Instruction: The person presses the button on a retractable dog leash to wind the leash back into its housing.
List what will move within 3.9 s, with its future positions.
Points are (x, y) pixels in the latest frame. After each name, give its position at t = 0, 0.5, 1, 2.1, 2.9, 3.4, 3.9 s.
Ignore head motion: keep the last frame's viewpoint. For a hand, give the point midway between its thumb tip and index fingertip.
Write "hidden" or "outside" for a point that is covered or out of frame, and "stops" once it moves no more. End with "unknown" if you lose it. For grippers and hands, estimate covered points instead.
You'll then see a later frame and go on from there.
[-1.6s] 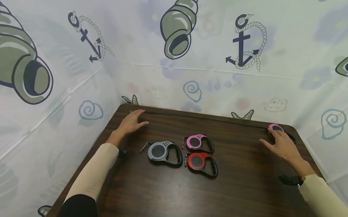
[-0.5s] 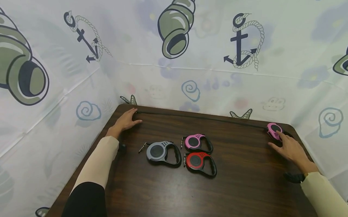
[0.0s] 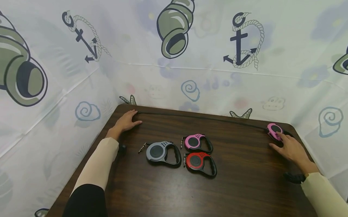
pink retractable dog leash: (277, 133) (277, 135) (277, 135) (278, 138) (281, 138) (284, 139) (284, 144)
left hand: (134, 116) (130, 118) (128, 120) (127, 124) (125, 123) (121, 123) (119, 125)
right hand: (268, 139) (271, 140) (272, 140) (274, 142) (278, 138) (280, 135) (281, 140)

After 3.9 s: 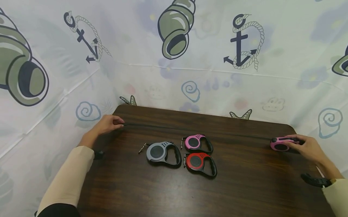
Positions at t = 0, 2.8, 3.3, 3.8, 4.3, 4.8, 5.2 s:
pink retractable dog leash: (284, 144) (285, 145) (281, 146) (277, 147) (272, 145) (266, 144) (264, 144)
left hand: (119, 125) (115, 127) (116, 128) (115, 129) (118, 128) (123, 127) (127, 126)

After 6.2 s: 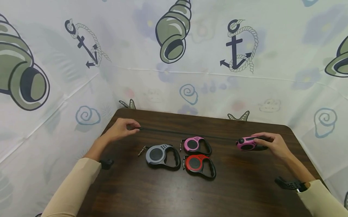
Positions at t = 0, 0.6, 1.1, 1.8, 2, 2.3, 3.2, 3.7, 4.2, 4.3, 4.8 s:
pink retractable dog leash: (251, 143) (243, 143) (239, 143) (235, 143) (233, 142) (230, 142) (222, 142) (216, 141) (209, 140) (208, 141) (202, 140)
left hand: (135, 130) (140, 131) (144, 132) (149, 133) (151, 133) (154, 134) (161, 135) (165, 135) (168, 136) (169, 136) (171, 136)
right hand: (249, 138) (242, 138) (238, 137) (233, 137) (231, 136) (228, 137) (220, 137) (214, 136) (207, 136) (206, 136) (200, 136)

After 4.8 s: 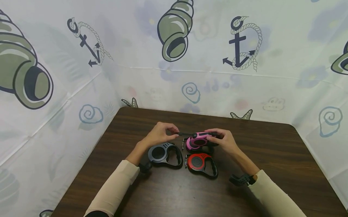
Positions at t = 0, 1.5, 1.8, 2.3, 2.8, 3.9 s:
pink retractable dog leash: (204, 139) (184, 133) (177, 131) (169, 130) (167, 132) hidden
left hand: (173, 135) (167, 131) (162, 129) (153, 129) (152, 131) unknown
right hand: (202, 135) (183, 127) (177, 125) (168, 125) (166, 126) unknown

